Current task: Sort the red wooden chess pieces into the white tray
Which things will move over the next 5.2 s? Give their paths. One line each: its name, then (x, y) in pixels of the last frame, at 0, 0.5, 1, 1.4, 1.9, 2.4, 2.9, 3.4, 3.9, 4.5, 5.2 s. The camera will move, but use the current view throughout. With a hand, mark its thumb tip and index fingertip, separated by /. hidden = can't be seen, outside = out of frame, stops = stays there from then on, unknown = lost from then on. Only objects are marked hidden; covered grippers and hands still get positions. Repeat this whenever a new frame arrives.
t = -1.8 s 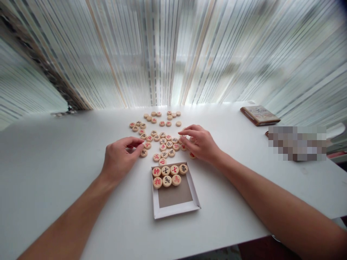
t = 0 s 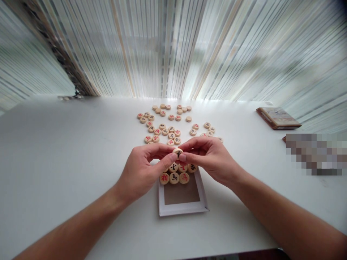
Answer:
round wooden chess piece with black character: (178, 153) (178, 155) (178, 156) (178, 155) (179, 152) (180, 154) (181, 156) (184, 157) (185, 157) (183, 156) (178, 152)
left hand: (179, 158)/(181, 151) (183, 158)/(182, 152) (180, 156)/(181, 155) (179, 156)/(181, 150) (185, 159)/(180, 145) (182, 160)/(181, 147) (179, 164)/(183, 148) (178, 163)/(188, 152) (178, 165)/(186, 153) (177, 160)/(183, 151) (174, 158)/(177, 149)
right hand: (179, 165)/(178, 152) (180, 160)/(178, 151) (176, 161)/(179, 155) (179, 153)/(179, 150) (180, 156)/(174, 143) (179, 166)/(178, 150) (182, 154)/(182, 152) (178, 171)/(182, 155) (180, 165)/(184, 157) (180, 172)/(181, 153) (180, 164)/(177, 150)

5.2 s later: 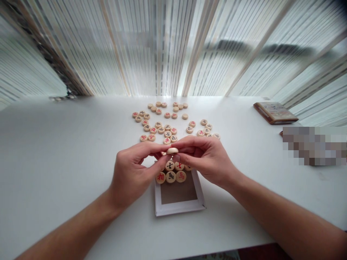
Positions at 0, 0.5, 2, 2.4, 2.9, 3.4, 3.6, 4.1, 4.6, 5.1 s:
left hand: (169, 157)/(172, 148) (172, 157)/(171, 144) (180, 160)/(175, 142) (175, 157)/(173, 138) (176, 158)/(174, 138) (179, 159)/(177, 141) (174, 153)/(179, 140) (173, 150)/(176, 142) (172, 152)/(172, 144) (174, 154)/(173, 141)

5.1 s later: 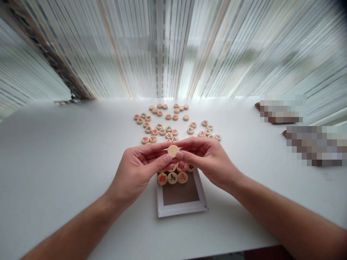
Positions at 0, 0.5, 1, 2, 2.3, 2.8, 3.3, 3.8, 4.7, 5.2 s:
round wooden chess piece with black character: (173, 151) (176, 154) (178, 156) (174, 157) (175, 160) (191, 169) (195, 186) (194, 182) (192, 177) (191, 177)
left hand: (176, 156)/(174, 143) (179, 167)/(182, 149) (179, 166)/(183, 150) (177, 156)/(183, 145) (176, 158)/(184, 146) (158, 144)/(169, 141) (166, 149)/(170, 147) (169, 151)/(172, 148) (165, 149)/(170, 147) (156, 140)/(159, 139)
right hand: (172, 163)/(171, 147) (174, 164)/(177, 161) (174, 167)/(177, 162) (173, 164)/(170, 155) (176, 166)/(172, 160) (190, 176)/(193, 171) (201, 190)/(198, 193) (199, 184)/(207, 194) (197, 180)/(202, 186) (198, 136)/(198, 141)

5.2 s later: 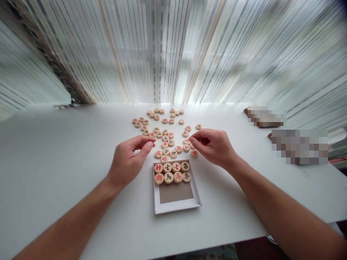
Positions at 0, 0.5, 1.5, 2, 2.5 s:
left hand: (154, 142)/(156, 142) (153, 143)/(154, 142) (140, 134)/(142, 133) (141, 135)/(144, 135) (141, 135)/(143, 132)
right hand: (191, 138)/(192, 144) (197, 132)/(193, 131) (198, 131)/(195, 134) (197, 130)/(197, 135) (192, 133)/(191, 139)

